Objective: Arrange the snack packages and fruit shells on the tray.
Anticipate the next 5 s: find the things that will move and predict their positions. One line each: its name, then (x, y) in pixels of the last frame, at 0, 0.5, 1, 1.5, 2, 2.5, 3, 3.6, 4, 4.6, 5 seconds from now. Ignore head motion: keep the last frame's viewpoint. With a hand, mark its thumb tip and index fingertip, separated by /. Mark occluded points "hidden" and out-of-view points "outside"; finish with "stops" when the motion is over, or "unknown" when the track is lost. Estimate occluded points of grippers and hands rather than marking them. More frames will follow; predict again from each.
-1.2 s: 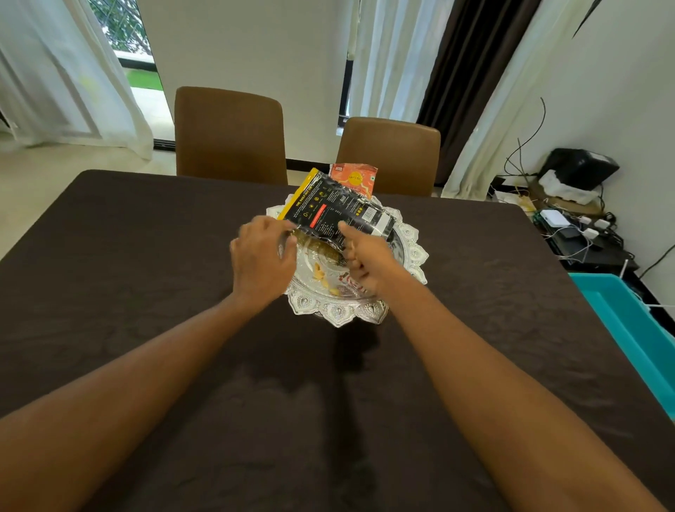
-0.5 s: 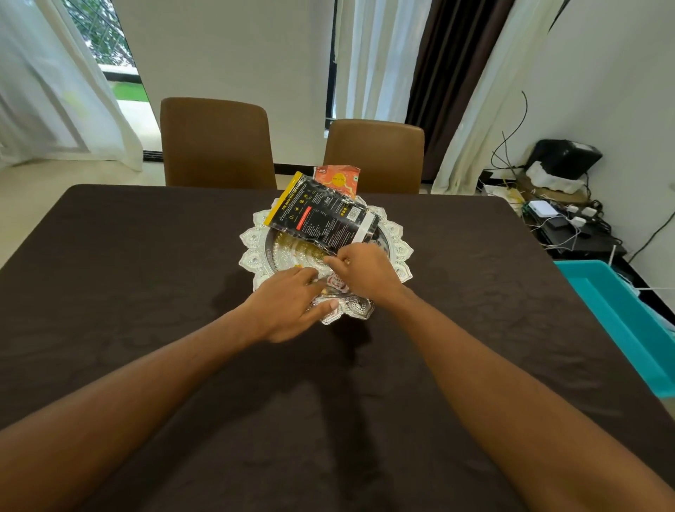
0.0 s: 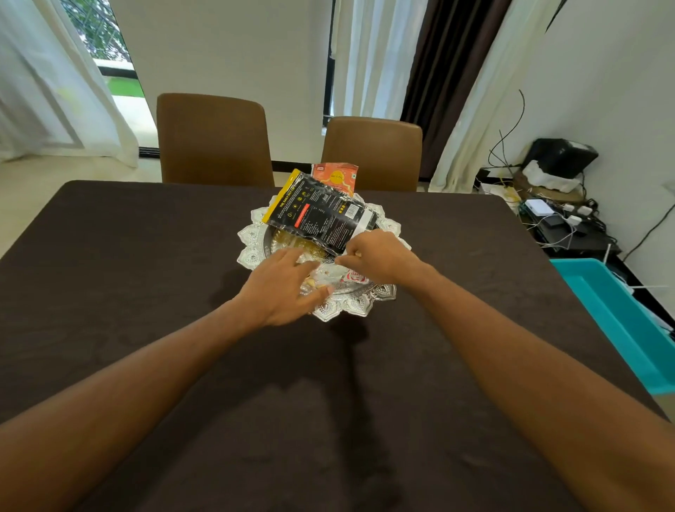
bunch of tan fruit shells: (309, 284) hidden hidden hidden hidden (340, 256) hidden hidden hidden (352, 244) hidden
left hand: (330, 286)/(317, 263) (338, 294)/(327, 300) (337, 286)/(330, 294) (336, 276)/(317, 292) (356, 206)/(349, 240) (335, 204)/(333, 234) (304, 272)/(300, 263) (316, 303)/(314, 294) (322, 279)/(326, 273) (351, 237)/(358, 226) (347, 287)/(329, 287)
right hand: (336, 255)/(359, 266) (329, 252)/(346, 274) stops

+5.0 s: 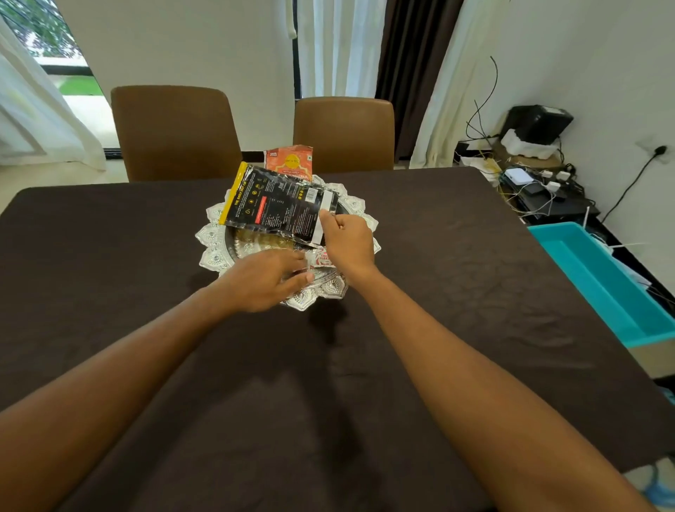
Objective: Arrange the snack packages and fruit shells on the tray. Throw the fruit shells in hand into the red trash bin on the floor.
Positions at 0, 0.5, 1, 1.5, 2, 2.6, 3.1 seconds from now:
left hand: (315, 271)/(300, 274) (300, 292)/(297, 280) (281, 278)/(287, 268) outside outside outside outside
right hand: (324, 210)/(336, 241) (315, 216)/(327, 248) (315, 244)/(328, 282) outside outside outside outside

